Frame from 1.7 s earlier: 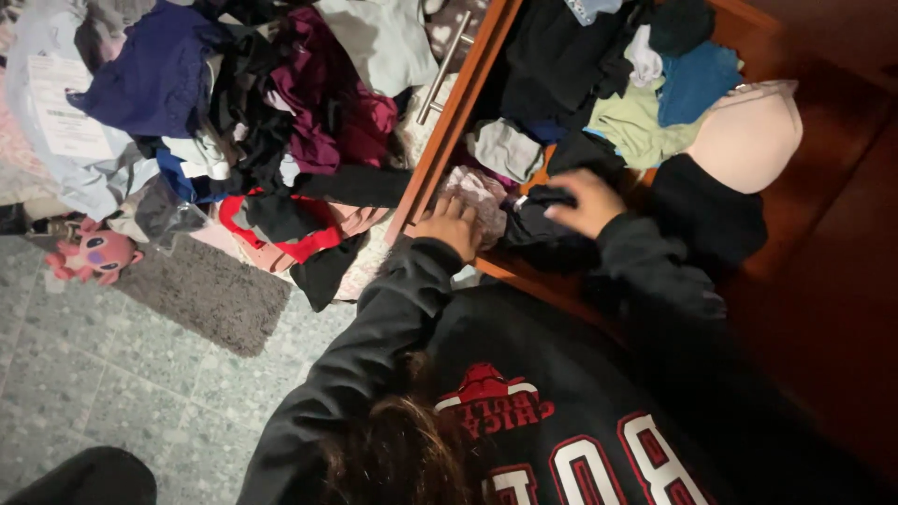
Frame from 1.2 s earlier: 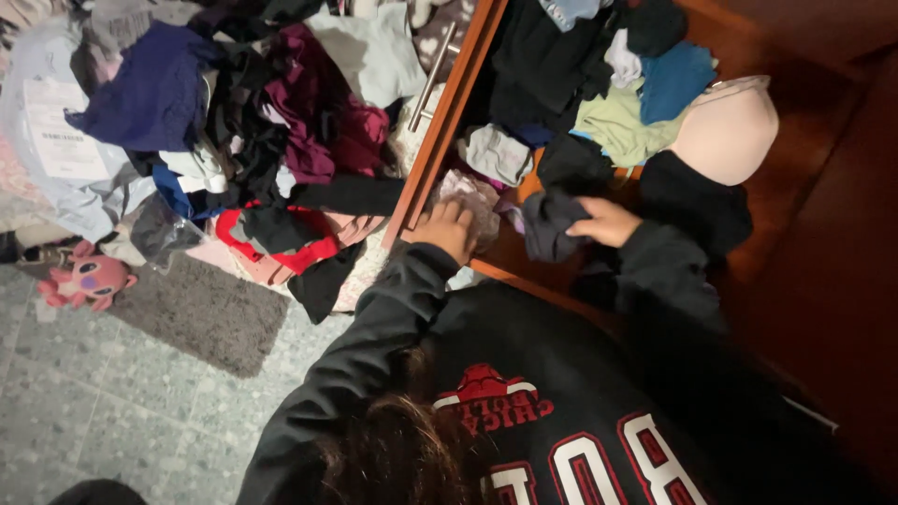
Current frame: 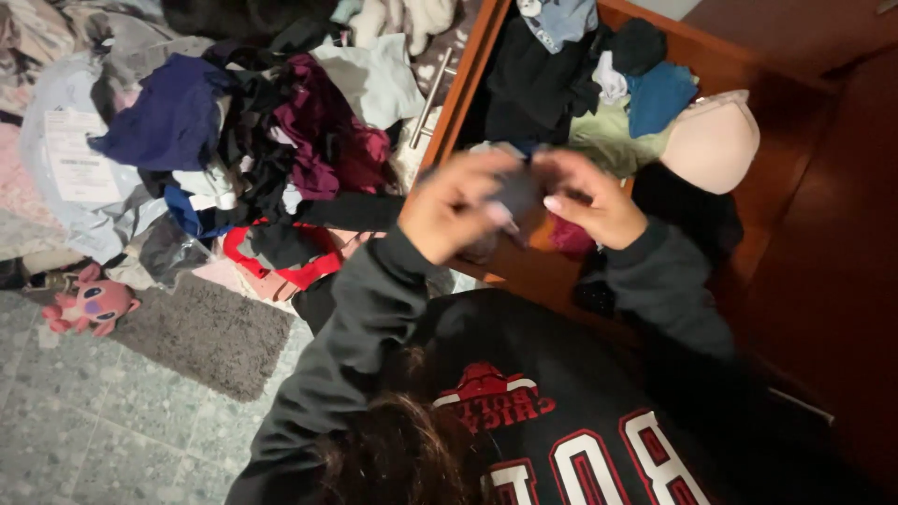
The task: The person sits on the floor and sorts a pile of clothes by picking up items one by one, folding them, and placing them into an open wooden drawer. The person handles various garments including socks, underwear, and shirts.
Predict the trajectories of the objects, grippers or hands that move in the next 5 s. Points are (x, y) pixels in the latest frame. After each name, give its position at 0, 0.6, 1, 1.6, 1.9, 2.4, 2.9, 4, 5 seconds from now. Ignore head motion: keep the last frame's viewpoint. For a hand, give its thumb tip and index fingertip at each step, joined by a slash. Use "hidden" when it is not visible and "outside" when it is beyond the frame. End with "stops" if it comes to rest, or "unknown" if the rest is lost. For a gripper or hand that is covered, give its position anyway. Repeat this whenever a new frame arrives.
dark gray underwear: (516, 196) (477, 241) (500, 230) (484, 267) (488, 258) (467, 170) (490, 194) (492, 247) (494, 221)
left hand: (495, 210)/(497, 158) (459, 202)/(446, 187) (456, 263)/(437, 234) (488, 251)/(468, 255) (425, 205)/(413, 223) (328, 177)/(299, 179) (411, 149)/(389, 136) (470, 210)/(481, 198) (449, 194)/(453, 178)
right hand: (548, 218)/(540, 169) (506, 258)/(486, 250) (548, 193)/(540, 201) (527, 273)/(522, 255) (561, 286)/(574, 277) (620, 173)/(640, 167) (548, 167)/(567, 159) (501, 271)/(488, 231) (523, 240)/(518, 217)

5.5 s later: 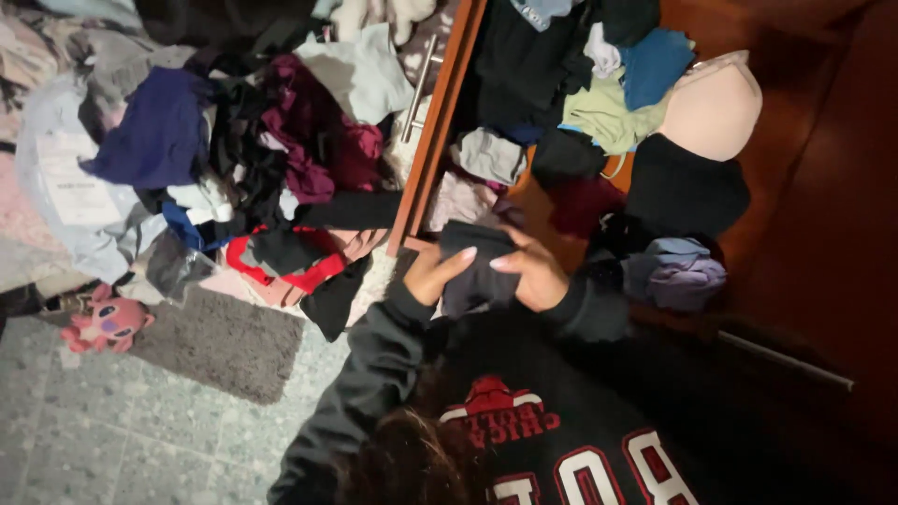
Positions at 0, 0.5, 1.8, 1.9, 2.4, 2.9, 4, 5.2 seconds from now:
dark gray underwear: (477, 267) (475, 246) (566, 159) stops
navy blue underwear: (152, 129) (152, 129) (152, 129) (152, 129) (152, 129) (179, 155) (242, 162) (626, 199)
left hand: (470, 253)/(484, 238) (440, 227)/(485, 206) (421, 250)/(434, 243) (426, 252)/(439, 246) (248, 221)/(223, 222) (154, 172)/(129, 186) (204, 179)/(240, 147) (462, 264)/(473, 263)
right hand: (501, 262)/(480, 233) (498, 246)/(483, 223) (567, 188)/(570, 165) (547, 200)/(550, 187) (522, 188)/(514, 183) (517, 203)/(509, 197) (477, 197)/(452, 170) (638, 204)/(628, 191)

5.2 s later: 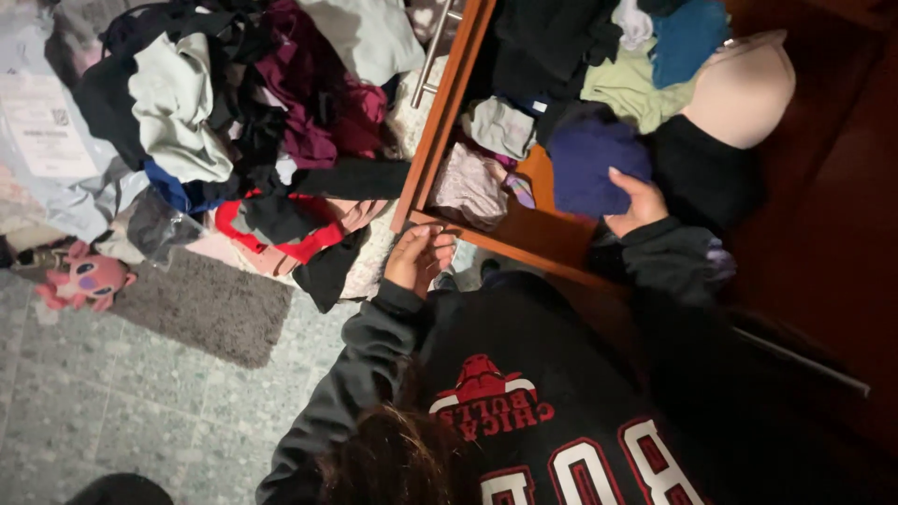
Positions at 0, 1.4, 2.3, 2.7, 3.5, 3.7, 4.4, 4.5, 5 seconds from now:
navy blue underwear: (596, 166) (441, 258) stops
pale mint scalloped underwear: (178, 105) (180, 193) (366, 190) (346, 277) (286, 208) (267, 188) (334, 255) (329, 267) (359, 257)
left hand: (423, 231)/(435, 230) (203, 247)/(188, 237) (274, 230)/(289, 236) (326, 271)/(329, 262) (39, 295)/(51, 289) (60, 286)/(74, 280) (298, 233)/(284, 201) (307, 246)/(288, 213) (328, 263)/(336, 241)
right hand: (609, 171)/(600, 158) (406, 226)/(400, 208) (408, 161)/(407, 154) (348, 274)/(339, 260) (453, 177)/(457, 163) (447, 130)/(451, 118) (315, 232)/(312, 197) (319, 231)/(302, 193) (372, 269)/(362, 243)

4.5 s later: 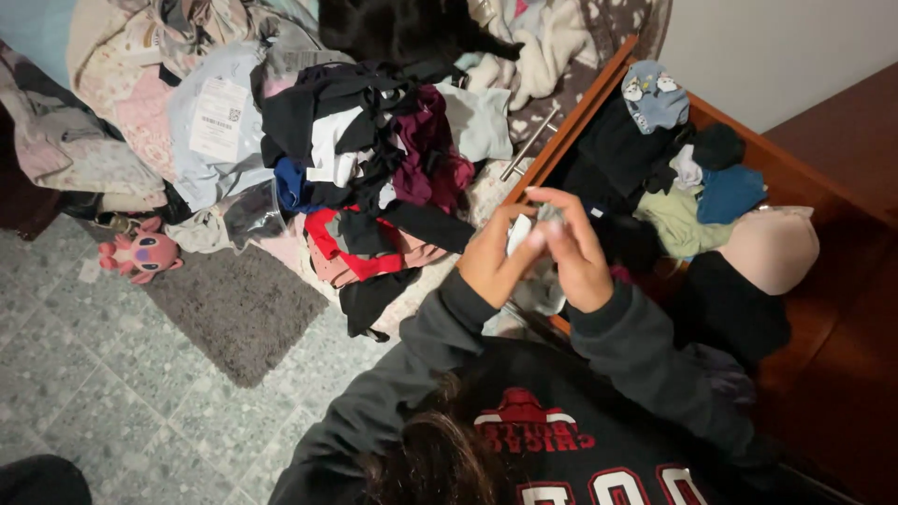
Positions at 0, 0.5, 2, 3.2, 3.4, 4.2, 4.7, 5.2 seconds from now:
pale mint scalloped underwear: (530, 260) (534, 269) (562, 288) (623, 318) (638, 311) stops
black bra: (316, 105) (316, 105) (316, 105) (316, 105) (294, 120) (329, 41) (597, 171) (649, 303)
left hand: (534, 234)/(525, 205) (534, 255)/(544, 242) (558, 281)/(572, 266) (325, 191)/(308, 188) (281, 159)/(260, 168) (259, 34)/(253, 11) (523, 90)/(526, 99) (598, 305)/(624, 279)
right hand: (546, 226)/(537, 197) (533, 283)/(526, 261) (608, 278)/(588, 260) (621, 287)/(641, 278) (585, 271)/(601, 256) (575, 252)/(577, 231) (626, 296)/(592, 222) (610, 320)/(591, 299)

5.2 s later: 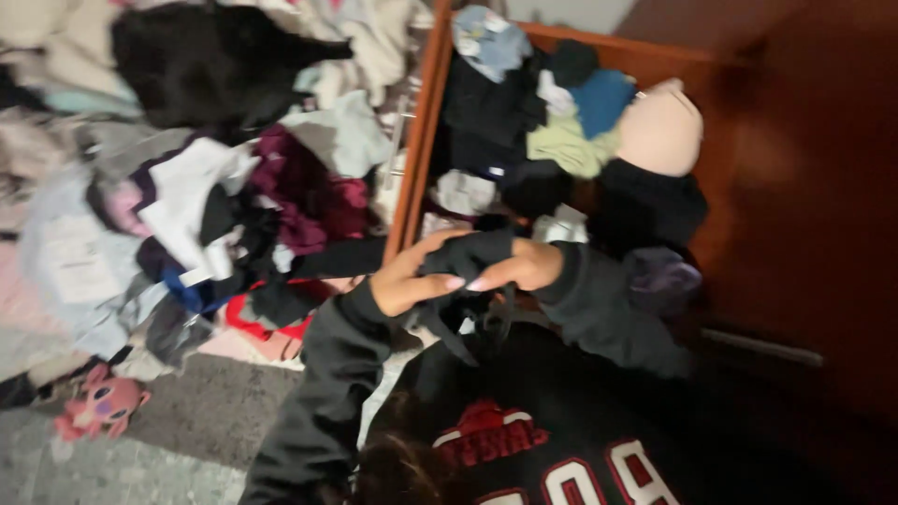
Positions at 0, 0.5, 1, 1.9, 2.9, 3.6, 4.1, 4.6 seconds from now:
black bra: (467, 274) (453, 221) (519, 257) (539, 214) (600, 233) stops
white underwear: (194, 199) (194, 199) (194, 199) (194, 199) (194, 199) (221, 222) (397, 338) (373, 279)
left hand: (454, 283)/(474, 241) (418, 219)/(420, 212) (486, 266)/(476, 240) (490, 243)/(500, 237) (240, 240)/(200, 242) (304, 265)/(300, 253) (298, 371)/(279, 370) (230, 350)/(224, 355)
right hand: (481, 285)/(459, 272) (505, 247)/(503, 220) (532, 258)/(523, 242) (562, 233)/(558, 222) (551, 175)/(582, 140) (354, 268)/(338, 221) (447, 320)/(461, 317) (432, 224)/(436, 215)

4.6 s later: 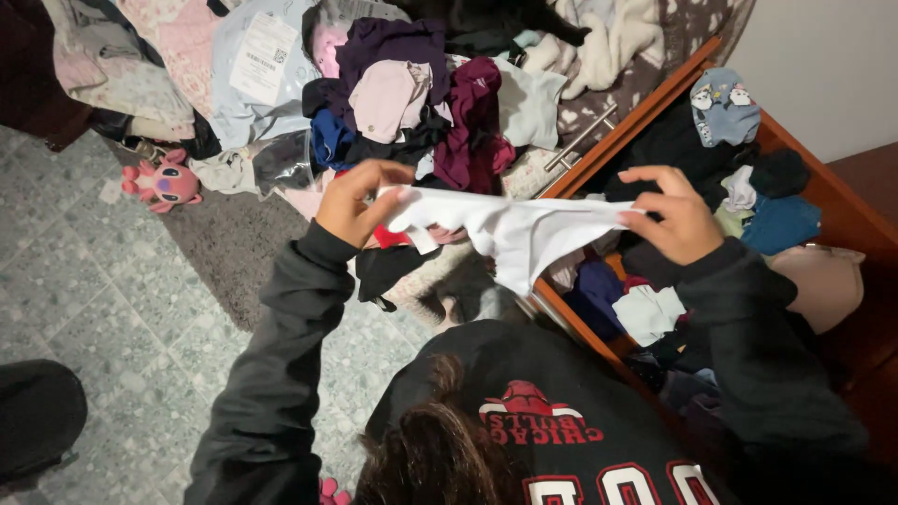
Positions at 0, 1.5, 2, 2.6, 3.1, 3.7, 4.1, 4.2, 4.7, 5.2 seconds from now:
white underwear: (512, 231) (481, 227) (472, 222) (561, 236) (555, 257) (556, 225) (568, 249) (561, 249) (580, 218) (669, 298)
left hand: (408, 199)/(396, 201) (487, 236)/(480, 194) (324, 165)/(327, 146) (576, 236)/(576, 216) (562, 214)/(578, 222) (507, 159)/(530, 163) (566, 214)/(579, 205) (569, 221)/(585, 216) (569, 207)/(578, 203) (542, 270)/(557, 276)
right hand: (620, 221)/(625, 217) (459, 293)/(466, 262) (630, 239)/(639, 232) (612, 240)/(576, 198) (580, 276)/(584, 222) (627, 254)/(602, 225) (623, 229)/(592, 208) (617, 230)/(584, 211) (616, 260)/(580, 248) (694, 291)/(681, 269)

